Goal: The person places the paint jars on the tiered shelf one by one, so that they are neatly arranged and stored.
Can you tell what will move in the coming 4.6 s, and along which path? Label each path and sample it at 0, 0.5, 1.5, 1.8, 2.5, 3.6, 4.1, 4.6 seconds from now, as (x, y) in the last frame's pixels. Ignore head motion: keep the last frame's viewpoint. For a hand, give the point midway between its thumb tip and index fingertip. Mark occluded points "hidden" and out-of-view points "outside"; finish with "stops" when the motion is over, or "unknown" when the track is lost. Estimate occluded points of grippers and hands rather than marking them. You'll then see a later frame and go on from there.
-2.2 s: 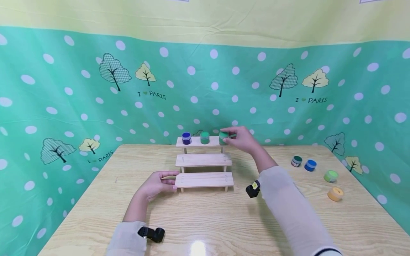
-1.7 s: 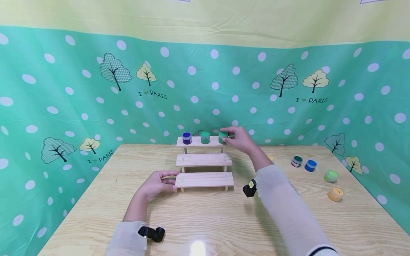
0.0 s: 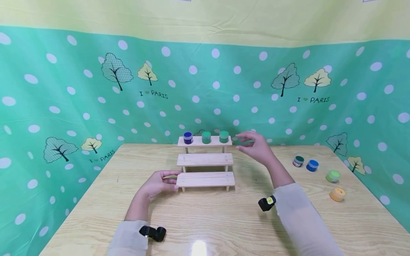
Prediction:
right hand: (235, 143) (245, 146) (267, 152) (271, 154) (272, 157) (269, 158) stops

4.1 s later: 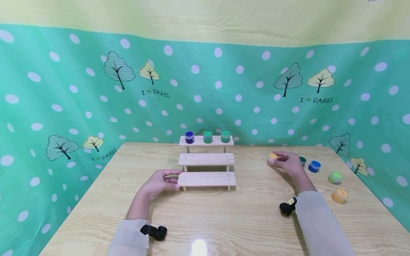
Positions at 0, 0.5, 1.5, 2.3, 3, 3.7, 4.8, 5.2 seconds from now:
pale orange paint jar: (272, 159) (270, 159) (265, 156) (254, 155) (242, 156) (228, 154) (206, 155) (201, 155)
right hand: (271, 157) (268, 158) (262, 156) (252, 155) (240, 157) (225, 154) (203, 156) (197, 155)

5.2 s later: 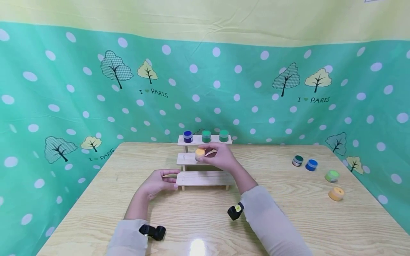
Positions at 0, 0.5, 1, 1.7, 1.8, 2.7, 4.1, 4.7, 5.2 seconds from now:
pale orange paint jar: (200, 154) (194, 155) (190, 154) stops
right hand: (196, 155) (190, 155) (186, 154) (186, 154) (188, 154) (197, 159) (232, 167) (250, 167) (265, 169)

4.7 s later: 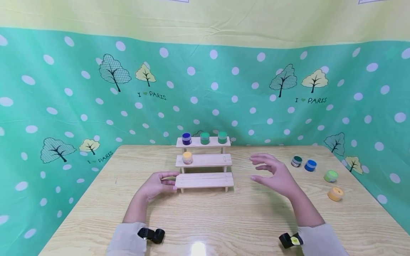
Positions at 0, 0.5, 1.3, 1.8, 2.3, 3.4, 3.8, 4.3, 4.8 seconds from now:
orange paint jar with marked lid: (335, 193) (335, 193) (335, 193) (335, 193) (335, 193) (335, 193) (335, 194) (333, 192) (325, 185)
right hand: (249, 169) (263, 171) (284, 170) (299, 170) (314, 170) (334, 184) (333, 190) (331, 189) (323, 182)

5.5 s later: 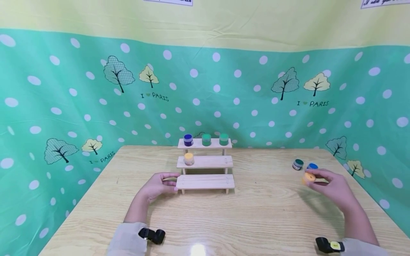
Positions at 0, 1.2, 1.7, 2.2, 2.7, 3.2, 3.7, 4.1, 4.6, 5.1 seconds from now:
orange paint jar with marked lid: (308, 179) (281, 178) (268, 179) (258, 174) (244, 168) (233, 164) (222, 160) (215, 159) (210, 159) (209, 159)
right hand: (306, 177) (279, 178) (266, 178) (254, 174) (239, 169) (229, 164) (219, 161) (212, 159) (205, 158) (204, 159)

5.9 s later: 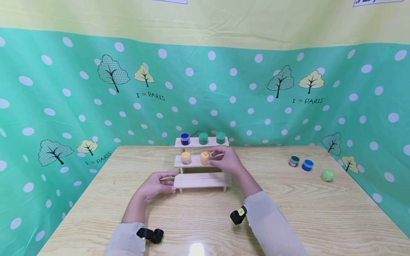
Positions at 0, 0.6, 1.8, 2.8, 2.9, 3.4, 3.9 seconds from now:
right hand: (205, 157) (214, 159) (253, 157) (280, 161) (283, 161) (298, 161) (312, 164)

